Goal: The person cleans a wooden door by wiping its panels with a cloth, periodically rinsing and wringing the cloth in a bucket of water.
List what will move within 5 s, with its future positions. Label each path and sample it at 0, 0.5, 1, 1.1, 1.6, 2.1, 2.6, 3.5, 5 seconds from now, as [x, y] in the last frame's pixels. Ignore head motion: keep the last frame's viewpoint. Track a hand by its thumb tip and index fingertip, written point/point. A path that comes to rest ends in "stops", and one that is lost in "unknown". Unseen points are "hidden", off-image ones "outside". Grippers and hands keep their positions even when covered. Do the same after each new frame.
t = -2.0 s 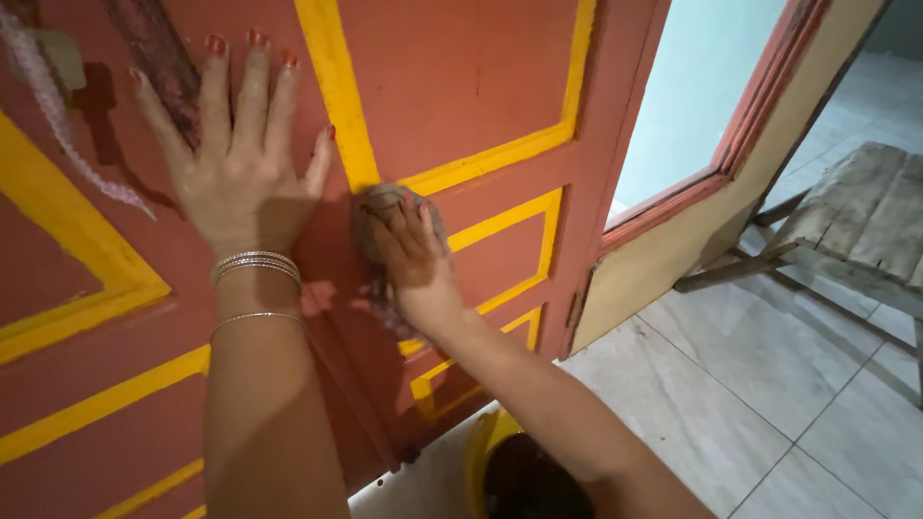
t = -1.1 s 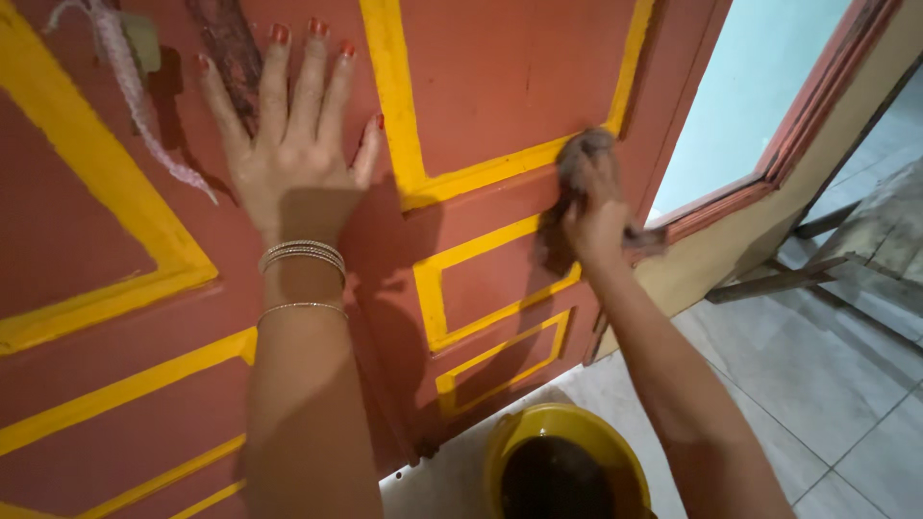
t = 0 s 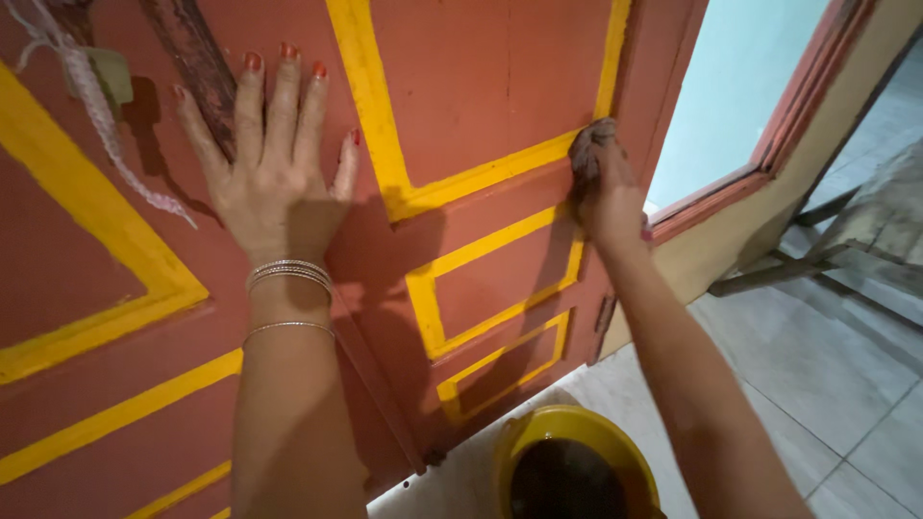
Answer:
grey-brown cleaning cloth: [591, 159] [438, 252] [559, 217] [584, 184] [465, 242] [550, 237] [457, 287] [506, 273] [466, 306]
right hand: [588, 181]/[592, 148] [436, 270]/[416, 235] [567, 225]/[554, 194] [585, 200]/[590, 163] [446, 269]/[443, 232] [541, 237]/[555, 208] [436, 299]/[454, 269] [477, 279]/[493, 246] [433, 329]/[431, 310]

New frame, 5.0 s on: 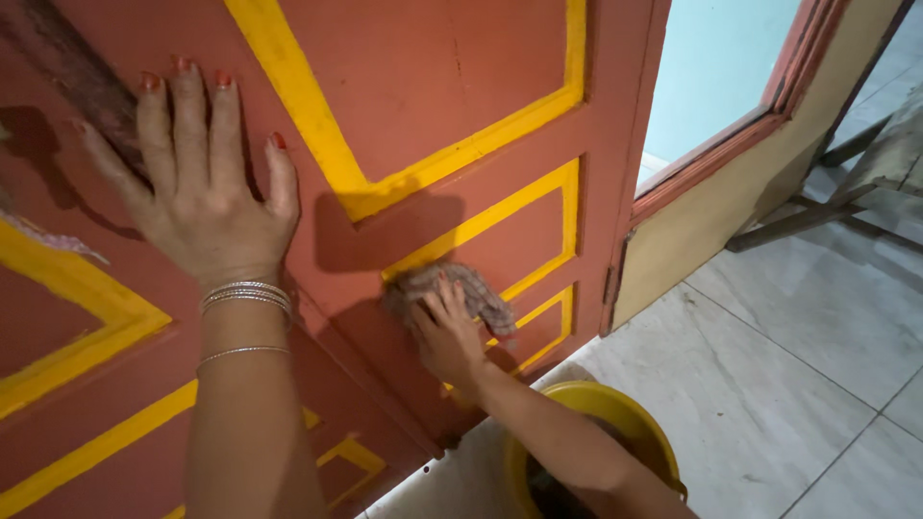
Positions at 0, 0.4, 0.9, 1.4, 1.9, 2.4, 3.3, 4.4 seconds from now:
grey-brown cleaning cloth: [447, 298] [499, 325] [570, 288] [464, 349] [554, 289] [566, 190] [566, 208] [436, 359]
left hand: [248, 158]/[228, 103] [257, 157]/[233, 95] [259, 157]/[237, 98] [244, 154]/[224, 98] [256, 152]/[235, 93] [263, 152]/[243, 96] [249, 153]/[228, 91] [235, 151]/[212, 86]
right hand: [414, 326]/[410, 307] [503, 360]/[493, 334] [550, 293]/[551, 271] [453, 379]/[442, 360] [552, 300]/[554, 279] [578, 191]/[579, 169] [563, 220]/[573, 183] [429, 371]/[423, 354]

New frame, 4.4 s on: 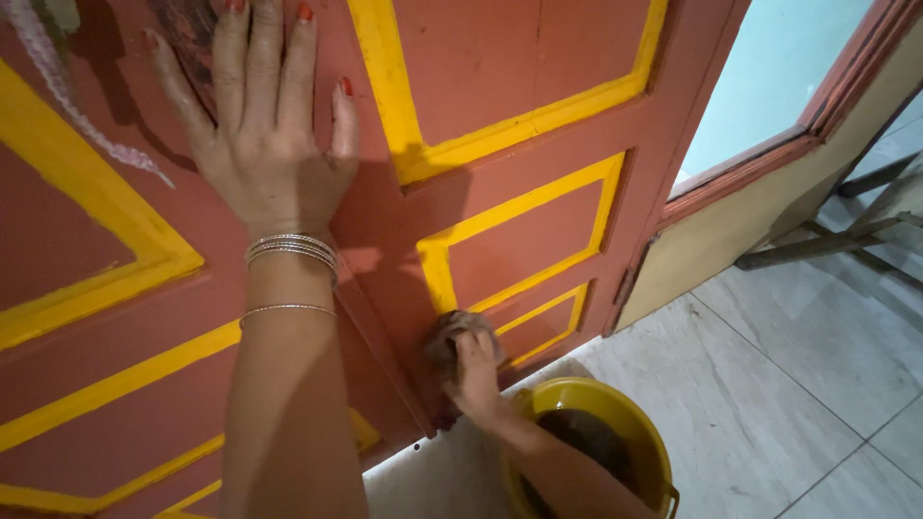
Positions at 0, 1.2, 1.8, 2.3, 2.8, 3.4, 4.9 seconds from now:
grey-brown cleaning cloth: [459, 343] [511, 245] [486, 319] [578, 246] [546, 279] [570, 274] [490, 342]
right hand: [449, 354]/[448, 337] [494, 247]/[520, 219] [468, 341]/[472, 329] [572, 240]/[603, 221] [538, 284]/[561, 270] [564, 268]/[597, 254] [480, 336]/[493, 315]

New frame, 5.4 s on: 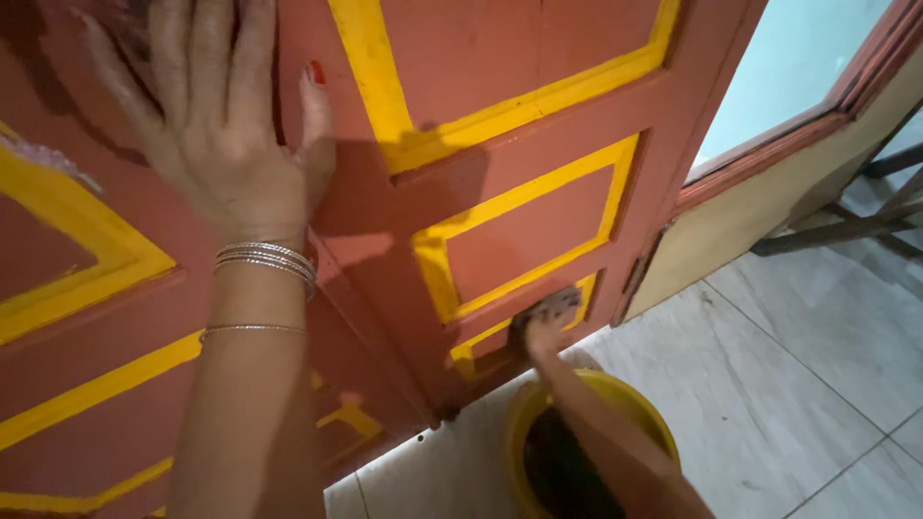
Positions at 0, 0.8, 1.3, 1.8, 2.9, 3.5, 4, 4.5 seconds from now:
grey-brown cleaning cloth: [544, 317] [479, 349] [470, 371] [480, 331] [495, 318] [501, 189] [538, 104] [448, 54]
left hand: [283, 100]/[260, 5] [273, 100]/[259, 26] [279, 99]/[256, 4] [283, 98]/[260, 16] [271, 79]/[244, 12] [277, 86]/[247, 6] [296, 96]/[267, 30] [284, 102]/[256, 27]
right hand: [530, 300]/[545, 277] [454, 363]/[455, 350] [451, 365]/[454, 353] [461, 342]/[470, 323] [461, 348]/[459, 329] [464, 211]/[454, 192] [480, 102]/[509, 48] [363, 72]/[347, 13]

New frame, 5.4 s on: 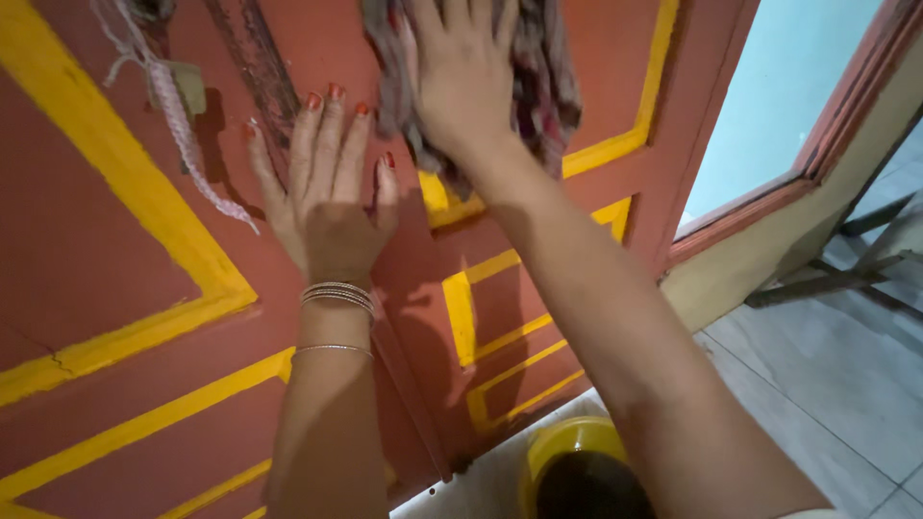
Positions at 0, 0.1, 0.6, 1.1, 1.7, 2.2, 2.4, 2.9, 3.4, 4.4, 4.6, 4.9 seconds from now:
grey-brown cleaning cloth: [476, 102] [475, 98] [568, 150] [569, 204] [517, 313] [682, 372] [698, 406] [623, 459] [485, 497] [279, 332] [288, 335] [264, 302]
left hand: [374, 159]/[357, 112] [373, 161]/[359, 114] [375, 156]/[360, 109] [369, 155]/[355, 112] [359, 154]/[347, 110] [445, 257]/[412, 190] [545, 381]/[515, 324] [651, 514]/[605, 435] [482, 474]/[437, 460] [335, 326]/[310, 307] [343, 335]/[313, 310] [320, 299]/[293, 288]

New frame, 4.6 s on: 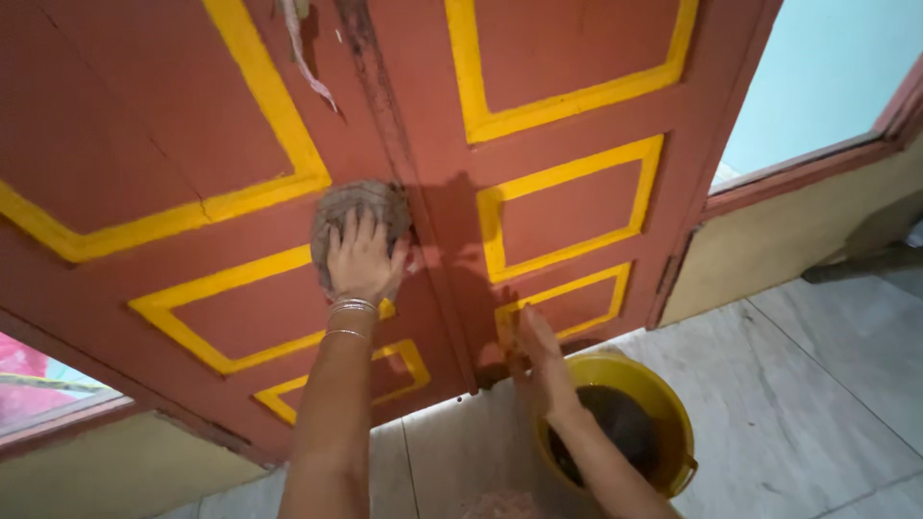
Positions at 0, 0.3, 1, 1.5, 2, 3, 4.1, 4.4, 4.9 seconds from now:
grey-brown cleaning cloth: [361, 231] [347, 201] [277, 241] [304, 206] [245, 248] [286, 157] [311, 209] [262, 254] [140, 291]
left hand: [399, 237]/[380, 217] [385, 205]/[368, 195] [310, 245]/[288, 234] [332, 215]/[321, 199] [277, 245]/[258, 231] [316, 155]/[297, 141] [329, 207]/[315, 188] [273, 252]/[261, 237] [165, 261]/[144, 260]
right hand: [519, 337]/[518, 306] [452, 287]/[444, 234] [424, 192]/[403, 119] [428, 182]/[403, 118] [421, 214]/[403, 118] [419, 216]/[403, 124] stops

